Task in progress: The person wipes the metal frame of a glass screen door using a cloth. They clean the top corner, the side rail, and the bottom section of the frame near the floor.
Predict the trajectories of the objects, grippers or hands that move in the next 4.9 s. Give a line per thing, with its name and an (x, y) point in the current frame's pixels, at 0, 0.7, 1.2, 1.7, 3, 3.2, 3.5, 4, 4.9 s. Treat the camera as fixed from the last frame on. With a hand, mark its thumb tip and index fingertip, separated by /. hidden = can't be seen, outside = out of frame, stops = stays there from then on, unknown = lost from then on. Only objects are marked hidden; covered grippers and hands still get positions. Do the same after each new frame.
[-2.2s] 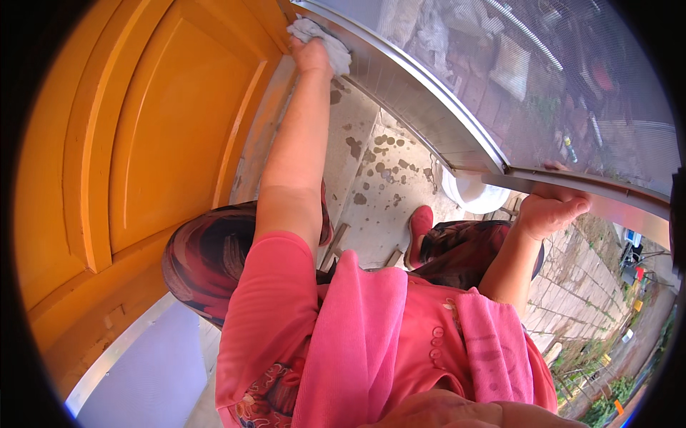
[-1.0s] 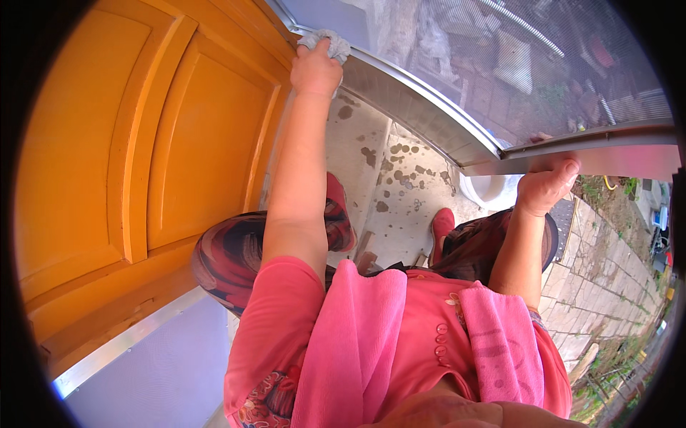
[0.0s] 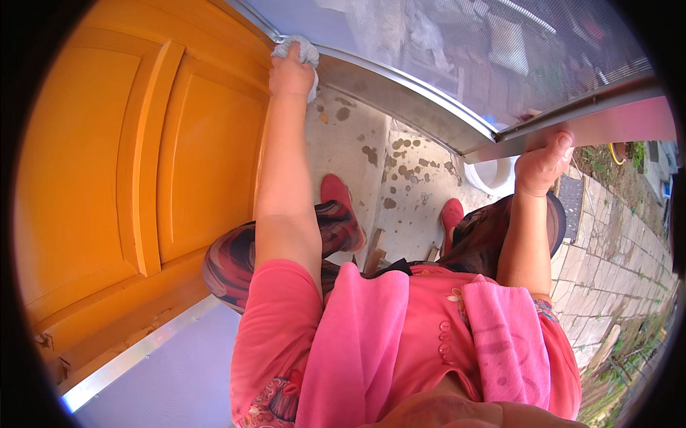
gray cleaning cloth: (300, 55) (454, 119) (409, 95) (446, 117) (305, 61) (285, 59) (289, 58) (282, 60) (459, 126)
left hand: (306, 64)/(297, 44) (448, 143)/(460, 115) (407, 119)/(411, 88) (436, 138)/(448, 109) (308, 68)/(296, 46) (291, 63)/(279, 43) (293, 62)/(280, 42) (288, 62)/(273, 42) (449, 144)/(463, 119)
right hand: (573, 139)/(548, 110) (567, 127)/(551, 103) (560, 125)/(547, 102) (559, 124)/(543, 102) (569, 132)/(549, 106) (569, 134)/(545, 107) (569, 134)/(545, 107) (567, 134)/(545, 107) (564, 124)/(549, 100)

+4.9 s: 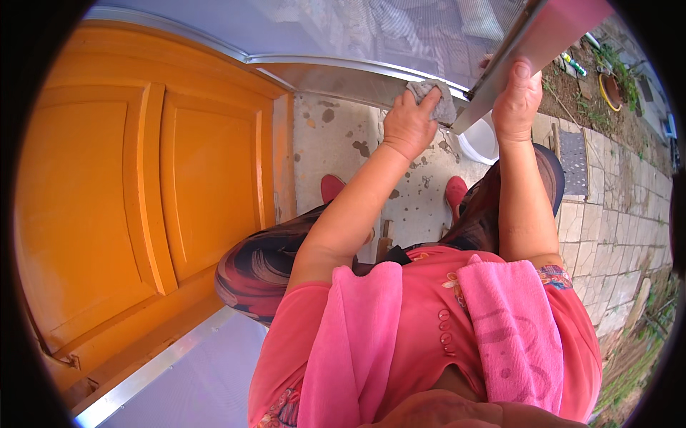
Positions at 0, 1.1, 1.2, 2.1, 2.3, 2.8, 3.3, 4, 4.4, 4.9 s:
gray cleaning cloth: (434, 98) (387, 84) (362, 80) (395, 88) (438, 102) (317, 75) (287, 76) (388, 99) (290, 79) (396, 108)
left hand: (429, 119)/(435, 91) (390, 104)/(389, 75) (373, 97)/(367, 69) (402, 108)/(397, 77) (437, 123)/(442, 92) (326, 84)/(309, 62) (278, 73)/(262, 68) (375, 92)/(365, 83) (284, 73)/(272, 70) (380, 100)/(374, 92)
right hand: (523, 62)/(506, 46) (521, 63)/(504, 46) (520, 64)/(503, 46) (520, 62)/(504, 46) (524, 65)/(505, 45) (528, 62)/(510, 45) (530, 67)/(513, 48) (545, 73)/(514, 48) (547, 78)/(517, 55) (545, 78)/(519, 54)

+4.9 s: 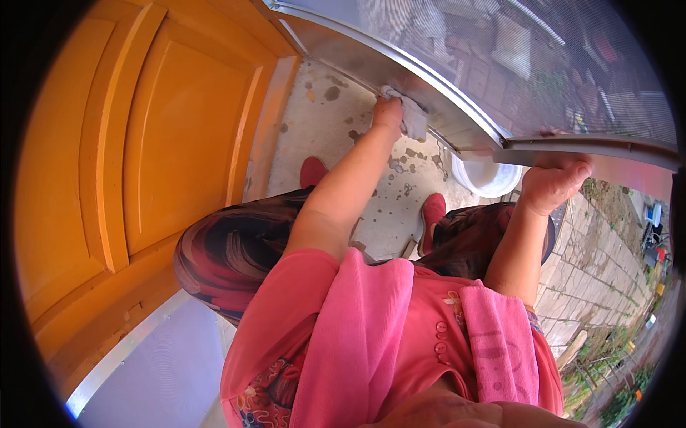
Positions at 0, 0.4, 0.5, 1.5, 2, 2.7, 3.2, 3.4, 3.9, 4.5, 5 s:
gray cleaning cloth: (406, 110) (330, 61) (347, 71) (471, 147) (399, 90) (447, 142) (473, 154) (459, 154) (442, 150) (397, 111) (380, 100)
left hand: (394, 97)/(388, 85) (322, 51)/(314, 46) (340, 59)/(332, 53) (464, 125)/(467, 113) (408, 86)/(390, 66) (451, 138)/(439, 113) (483, 160)/(465, 137) (463, 159)/(441, 140) (441, 145)/(431, 130) (398, 108)/(386, 94) (381, 94)/(375, 84)
right hand: (589, 173)/(571, 131) (588, 174)/(564, 131) (589, 174)/(565, 130) (576, 153)/(562, 124) (573, 152)/(565, 121) (570, 155)/(561, 123) (585, 159)/(568, 122) (589, 168)/(570, 124) (587, 183)/(571, 134) (592, 188)/(579, 137) (594, 190)/(584, 146)

